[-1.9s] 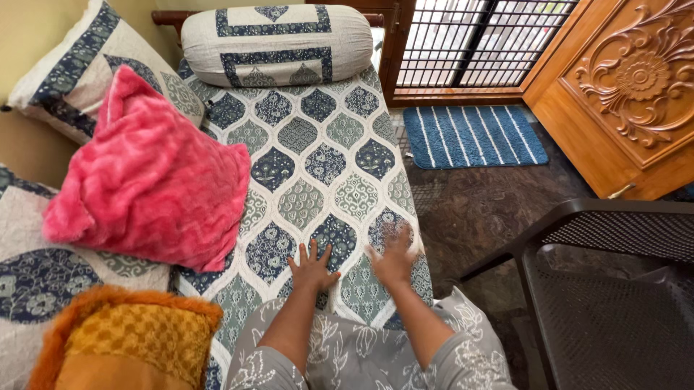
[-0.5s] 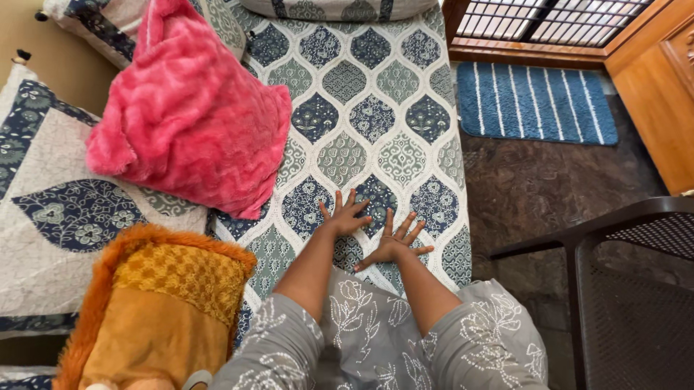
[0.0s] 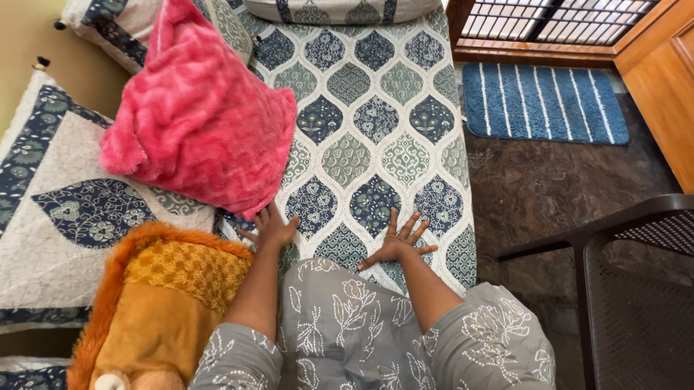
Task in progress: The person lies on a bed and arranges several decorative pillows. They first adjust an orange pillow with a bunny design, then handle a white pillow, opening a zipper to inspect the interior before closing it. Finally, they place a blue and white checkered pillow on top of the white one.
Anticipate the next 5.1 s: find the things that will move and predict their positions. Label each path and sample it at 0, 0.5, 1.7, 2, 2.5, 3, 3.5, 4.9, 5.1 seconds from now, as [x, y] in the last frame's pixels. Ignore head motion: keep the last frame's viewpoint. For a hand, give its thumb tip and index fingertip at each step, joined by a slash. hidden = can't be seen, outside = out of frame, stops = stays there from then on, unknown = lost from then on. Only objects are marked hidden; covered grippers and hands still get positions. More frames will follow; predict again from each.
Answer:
orange bunny pillow: [161, 323] [161, 323] [161, 323] [161, 323] [161, 323] [161, 323] [161, 323] [190, 365] [251, 332]
left hand: [303, 216]/[276, 200] [291, 228]/[260, 207] [305, 215]/[303, 208] [322, 237]/[312, 222] [255, 195]/[231, 179] [80, 253]/outside [70, 274]/outside [229, 314]/[172, 287] [260, 302]/[212, 251]
right hand: [361, 269]/[400, 209] [363, 270]/[401, 211] [362, 268]/[391, 218] [361, 270]/[391, 219] [361, 267]/[391, 217] [366, 266]/[393, 217] [369, 265]/[390, 220] [398, 263]/[406, 246] [409, 276]/[414, 241]

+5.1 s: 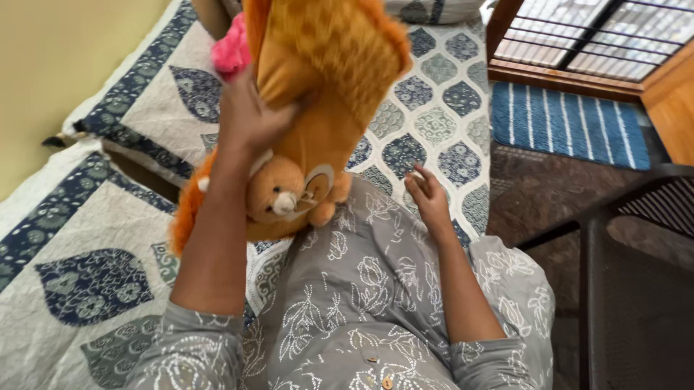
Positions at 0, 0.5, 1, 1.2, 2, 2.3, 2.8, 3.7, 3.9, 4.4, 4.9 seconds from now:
orange bunny pillow: [295, 125] [401, 216] [401, 215] [393, 211] [388, 221] [391, 217] [450, 159] [429, 161] [418, 174] [422, 156] [421, 166]
left hand: [306, 102]/[283, 66] [399, 124]/[366, 105] [384, 220]/[367, 176] [377, 214]/[363, 174] [370, 218]/[358, 181] [368, 210]/[355, 174] [413, 171]/[411, 158] [363, 135]/[396, 135] [390, 143]/[396, 143] [400, 157]/[403, 151] [402, 159]/[406, 155]
right hand: [408, 183]/[417, 168] [444, 210]/[431, 211] [437, 190]/[453, 163] [434, 194]/[435, 186] [428, 191]/[434, 184] [462, 170]/[458, 164] [401, 210]/[435, 157] [507, 197]/[494, 189] [495, 199]/[496, 197] [421, 180]/[447, 154] [474, 190]/[490, 193]

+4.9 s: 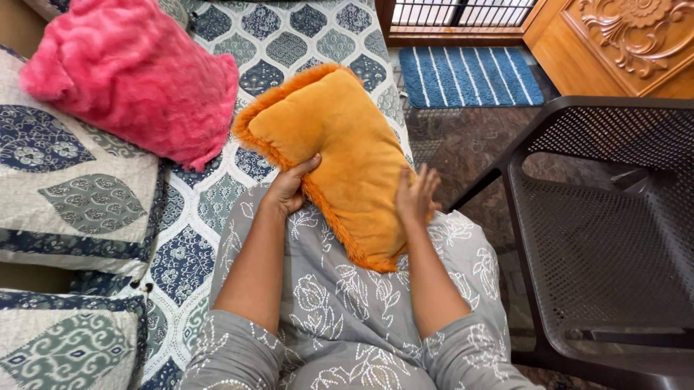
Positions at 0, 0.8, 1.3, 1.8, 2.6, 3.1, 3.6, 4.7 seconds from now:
orange bunny pillow: [338, 160] [335, 164] [320, 134] [365, 170] [374, 164] [401, 143] [344, 141] [382, 166]
left hand: [318, 158]/[322, 151] [308, 153]/[314, 146] [278, 146]/[291, 137] [360, 149]/[343, 115] [365, 166]/[353, 138] [350, 152]/[339, 134] [270, 132]/[304, 129] [292, 141]/[323, 132]
right hand: [403, 167]/[421, 164] [419, 166]/[427, 168] [419, 157]/[407, 156] [423, 179]/[427, 157] [430, 175]/[434, 155] [430, 164]/[454, 141] [309, 233]/[283, 192] [448, 161]/[428, 152]

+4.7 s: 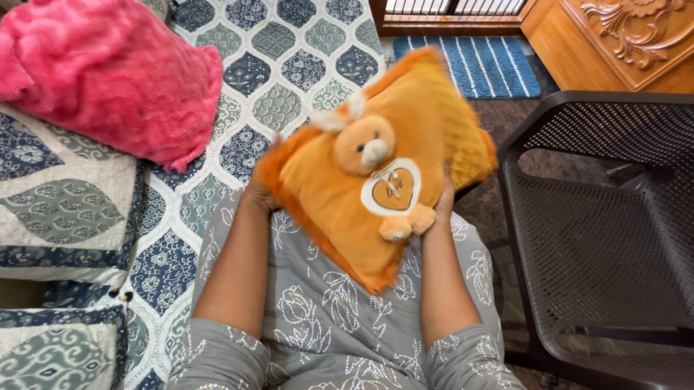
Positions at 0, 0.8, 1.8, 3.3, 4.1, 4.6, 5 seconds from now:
orange bunny pillow: [377, 168] [365, 150] [359, 149] [346, 152] [345, 149] [342, 150] [337, 144]
left hand: [282, 143]/[315, 133] [304, 158]/[291, 136] [293, 153]/[272, 150] [295, 141]/[291, 138] [289, 140]/[278, 134] [296, 119]/[302, 114] [295, 103]/[294, 100]
right hand: [445, 163]/[425, 153] [393, 177]/[395, 189] [431, 164]/[441, 172] [418, 170]/[440, 176] [409, 165]/[436, 164] [349, 133]/[365, 115] [350, 117]/[365, 103]

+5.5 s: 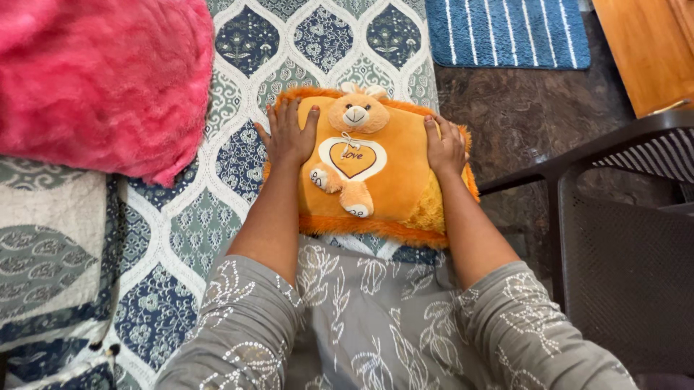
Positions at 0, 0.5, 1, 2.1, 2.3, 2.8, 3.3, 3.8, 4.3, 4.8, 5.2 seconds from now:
orange bunny pillow: [369, 165] [375, 183] [392, 184] [394, 175] [394, 176] [399, 178] [381, 181] [380, 197] [380, 192] stops
left hand: [316, 110]/[295, 100] [324, 160]/[301, 156] [314, 177]/[303, 162] [324, 182]/[316, 171] [324, 182]/[317, 172] [329, 182]/[314, 166] [309, 170]/[273, 151] [434, 264]/[428, 219] [440, 291]/[438, 241] [424, 259]/[404, 211] [432, 271]/[421, 224]
right hand: [429, 121]/[435, 117] [440, 206]/[444, 203] [448, 229]/[464, 216] [459, 222]/[473, 209] [459, 223]/[472, 210] [460, 226]/[469, 215] [464, 221]/[463, 208] [438, 243]/[426, 235] [438, 231]/[425, 226] stops

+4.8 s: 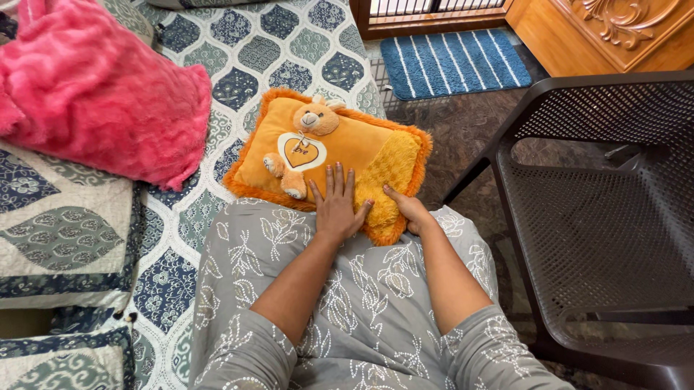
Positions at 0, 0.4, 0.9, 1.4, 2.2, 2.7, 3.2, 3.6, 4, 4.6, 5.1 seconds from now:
orange bunny pillow: [330, 160] [329, 160] [329, 162] [329, 160] [325, 153] [322, 147] [322, 147] [324, 148] [324, 150] [353, 151] [393, 124]
left hand: [371, 200]/[349, 167] [378, 207]/[365, 176] [378, 216]/[367, 178] [373, 204]/[358, 168] [340, 174]/[324, 147] [351, 185]/[342, 160] [356, 190]/[342, 162] [351, 187]/[342, 162] [334, 176]/[294, 165] [320, 171]/[309, 174] [251, 162]/[247, 150]
right hand: [386, 187]/[382, 193] [386, 186]/[386, 192] [369, 178]/[379, 150] [389, 169]/[414, 149] [376, 192]/[376, 194] [346, 180]/[355, 162] [386, 171]/[410, 163] [339, 188]/[346, 158] [380, 172]/[414, 173] [389, 176]/[388, 166] [457, 191]/[458, 171]

